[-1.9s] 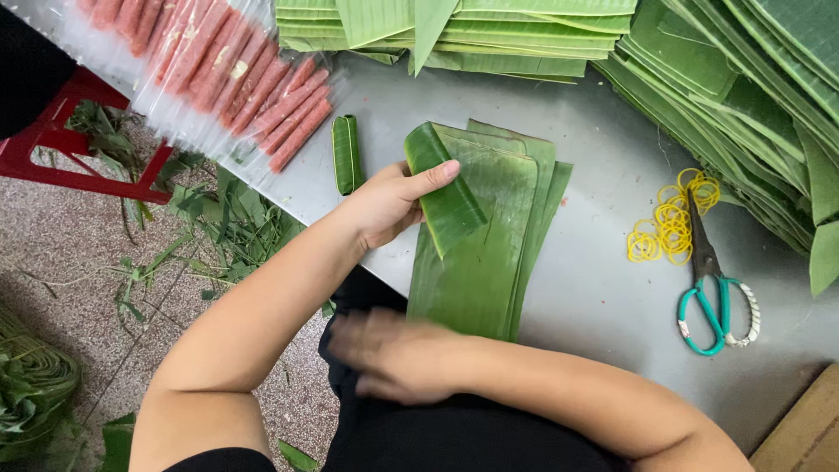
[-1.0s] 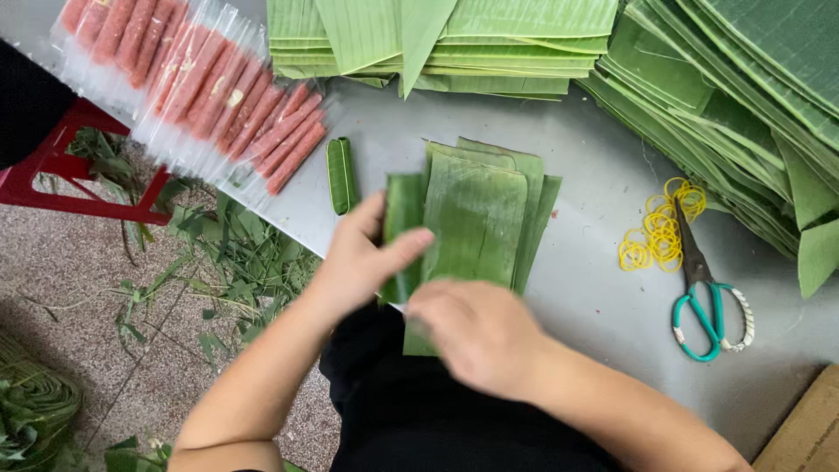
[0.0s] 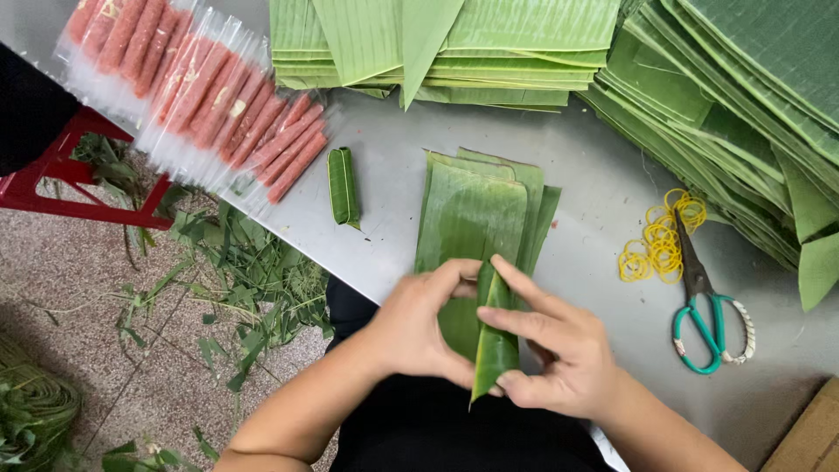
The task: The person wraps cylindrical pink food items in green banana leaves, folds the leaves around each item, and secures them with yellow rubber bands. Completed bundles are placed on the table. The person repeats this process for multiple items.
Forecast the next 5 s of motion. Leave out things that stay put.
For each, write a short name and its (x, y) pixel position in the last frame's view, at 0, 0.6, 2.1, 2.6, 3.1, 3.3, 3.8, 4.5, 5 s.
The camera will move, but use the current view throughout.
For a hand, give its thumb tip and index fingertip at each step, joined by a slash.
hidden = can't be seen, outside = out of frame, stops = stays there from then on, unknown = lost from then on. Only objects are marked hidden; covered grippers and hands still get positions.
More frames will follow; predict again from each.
rolled banana leaf bundle: (494, 328) (489, 350) (479, 310) (498, 298) (492, 338) (459, 271) (458, 267) (434, 292) (464, 271)
yellow rubber band: hidden hidden hidden (655, 235) (517, 272) (473, 279) (465, 285) (448, 304) (462, 280)
left hand: (484, 382)/(482, 274) (483, 354)/(507, 304) (477, 357)/(482, 265) (493, 344)/(499, 250) (468, 383)/(489, 277) (470, 319)/(444, 211) (467, 322)/(446, 214) (486, 331)/(407, 248) (487, 323)/(449, 215)
right hand: (503, 374)/(493, 309) (487, 352)/(475, 331) (567, 249)/(570, 230) (631, 225)/(637, 221) (541, 260)/(529, 280) (503, 347)/(502, 344) (488, 358)/(489, 350) (566, 285)/(499, 252) (493, 324)/(478, 270)

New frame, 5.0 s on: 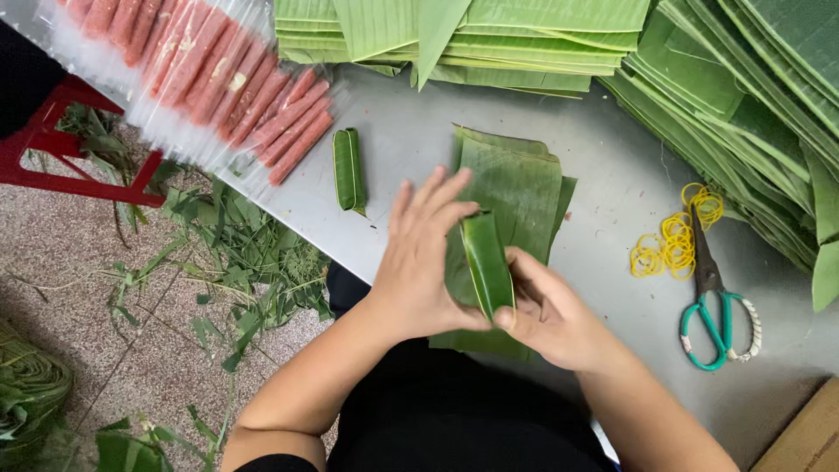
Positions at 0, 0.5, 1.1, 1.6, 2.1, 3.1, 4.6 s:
rolled banana leaf bundle: (486, 265) (433, 300) (369, 187) stops
pale banana leaf pieces: (401, 30) (401, 30) (379, 25) (395, 8) (459, 184) (559, 202) (506, 239)
left hand: (500, 317)/(468, 206) (429, 352)/(443, 234) (360, 213)/(364, 175) (354, 208)/(374, 176) (439, 239)/(454, 225) (495, 277)/(486, 217) (300, 159)/(290, 136)
right hand: (506, 318)/(489, 262) (478, 236)/(469, 231) (399, 79)/(383, 64) (385, 59)/(373, 43) (508, 244)/(536, 175) (543, 294)/(536, 252) (501, 294)/(481, 274)

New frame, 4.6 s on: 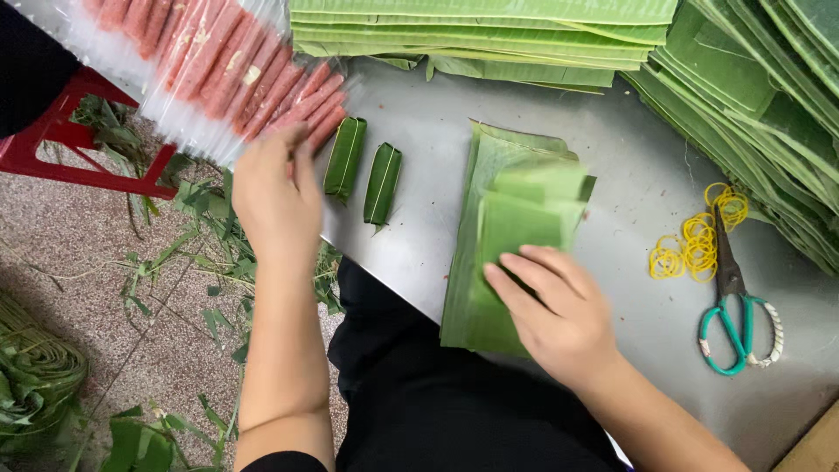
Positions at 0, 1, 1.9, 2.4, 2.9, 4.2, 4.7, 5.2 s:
pale banana leaf pieces: (524, 236) (517, 243) (517, 232) (516, 221) (501, 266) (508, 267) hidden hidden
plastic-wrapped pink sausage: (323, 131) (499, 280) hidden hidden hidden hidden hidden hidden
banana leaf wrapper: (478, 229) (478, 229) (478, 229) (478, 229) (478, 229) (527, 221) (524, 237) (530, 212)
left hand: (313, 148)/(304, 125) (466, 264)/(474, 281) (493, 272)/(506, 251) (498, 254)/(509, 231) (487, 361)/(486, 340) (496, 293)/(495, 271) (502, 270)/(506, 244) (508, 227)/(522, 197)
right hand: (517, 293)/(497, 271) (545, 289)/(536, 306) (529, 280)/(526, 259) (530, 263)/(524, 241) (523, 313)/(516, 283) (522, 298)/(524, 270) (526, 268)/(529, 237) (542, 231)/(539, 201)

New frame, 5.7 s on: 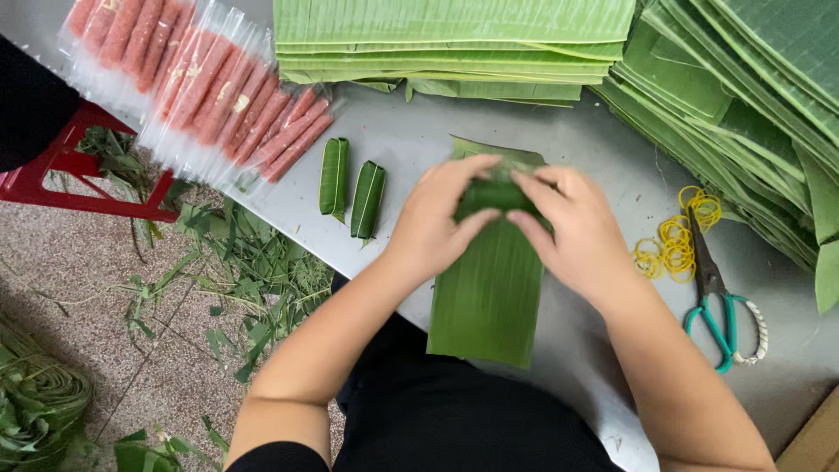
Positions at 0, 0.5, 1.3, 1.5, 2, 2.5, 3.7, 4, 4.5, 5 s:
banana leaf wrapper: (498, 197) (475, 285) (497, 303) (498, 318) (492, 339) (518, 328) (504, 321) (501, 319) (459, 284) (404, 233)
yellow rubber band: hidden hidden hidden hidden hidden hidden (684, 245) (534, 296) (465, 293) (459, 306)
left hand: (490, 217)/(489, 159) (476, 304)/(488, 273) (495, 361)/(487, 258) (495, 354)/(499, 276) (481, 327)/(518, 346) (490, 374)/(522, 289) (508, 380)/(499, 256) (487, 382)/(509, 256) (471, 335)/(445, 229) (432, 289)/(427, 204)
right hand: (517, 218)/(520, 175) (504, 335)/(508, 265) (508, 358)/(497, 285) (496, 362)/(495, 299) (488, 339)/(492, 315) (539, 300)/(516, 290) (692, 256)/(695, 261) (551, 309)/(553, 301) (496, 375)/(496, 361) (508, 404)/(499, 382)

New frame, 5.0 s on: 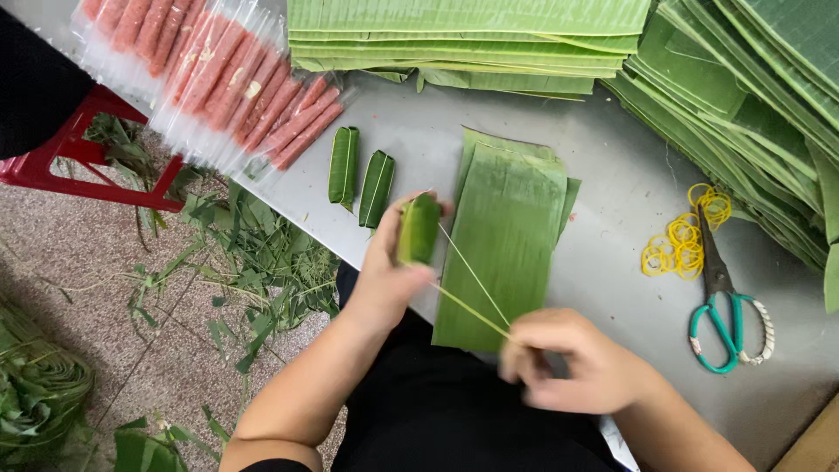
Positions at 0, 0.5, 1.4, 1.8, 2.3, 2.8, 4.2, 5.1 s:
banana leaf wrapper: (418, 229) (481, 292) (394, 244) (347, 157) (347, 170) stops
yellow rubber band: (472, 304) (481, 297) (407, 249) hidden hidden hidden hidden hidden
large pale banana leaf: (468, 16) (468, 16) (468, 16) (468, 16) (468, 27) (536, 41) (612, 113) (536, 178)
torn banana leaf piece: hidden hidden hidden hidden hidden hidden (400, 211) (365, 180)
left hand: (447, 287)/(441, 201) (508, 342)/(465, 235) (413, 288)/(389, 196) (365, 237)/(356, 175) (358, 217)/(346, 178) (386, 243)/(387, 204) (388, 221)/(433, 194) (373, 211)/(374, 187)
right hand: (521, 404)/(511, 381) (512, 332)/(477, 302) (484, 193)/(487, 180) (460, 64)/outside (499, 79)/(504, 59) (416, 85)/(422, 41) (682, 204)/(682, 160) (571, 268)/(557, 299)

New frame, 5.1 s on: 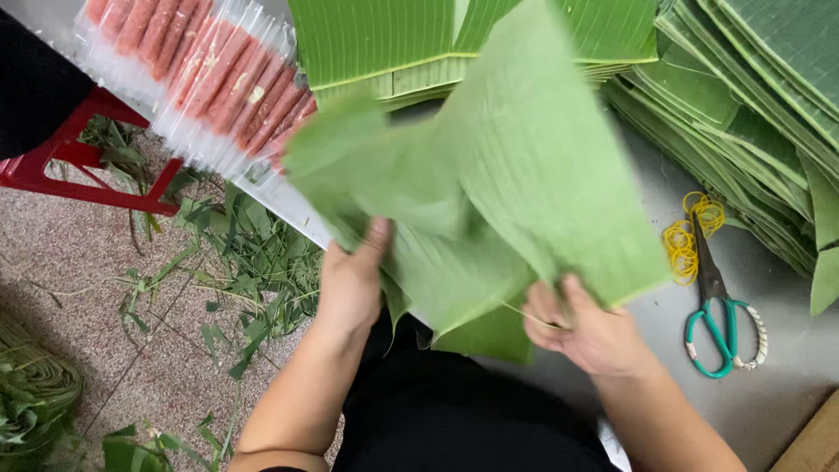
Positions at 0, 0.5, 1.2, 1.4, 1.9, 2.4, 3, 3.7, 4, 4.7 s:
large pale banana leaf: (537, 184) (460, 209) (636, 178) (680, 156) (669, 150) (519, 236) (507, 237) (514, 260) stops
torn banana leaf piece: (367, 184) (352, 175) (456, 250) (403, 215) (522, 424) (70, 251) hidden hidden hidden hidden
narrow banana leaf strips: hidden hidden hidden hidden hidden hidden hidden (414, 225) (350, 206) (393, 242)
large glossy green banana leaf: (419, 29) (419, 29) (419, 29) (419, 29) (419, 29) (419, 29) (419, 29) (419, 29) (481, 35) (472, 94)
left hand: (375, 214)/(376, 190) (444, 257)/(448, 236) (469, 323)/(470, 253) (437, 285)/(440, 253) (463, 405)/(459, 388) (164, 291)/(133, 264) (493, 286)/(504, 265) (440, 250)/(453, 236) (372, 224)/(383, 187) (370, 157)/(388, 144)
right hand: (570, 273)/(556, 303) (487, 314)/(486, 282) (640, 218)/(650, 189) (677, 205)/(679, 183) (691, 160)/(696, 138) (539, 244)/(596, 186) (528, 272)/(509, 261) (484, 165)/(484, 147) (445, 64)/(444, 22) (505, 152)/(477, 144)

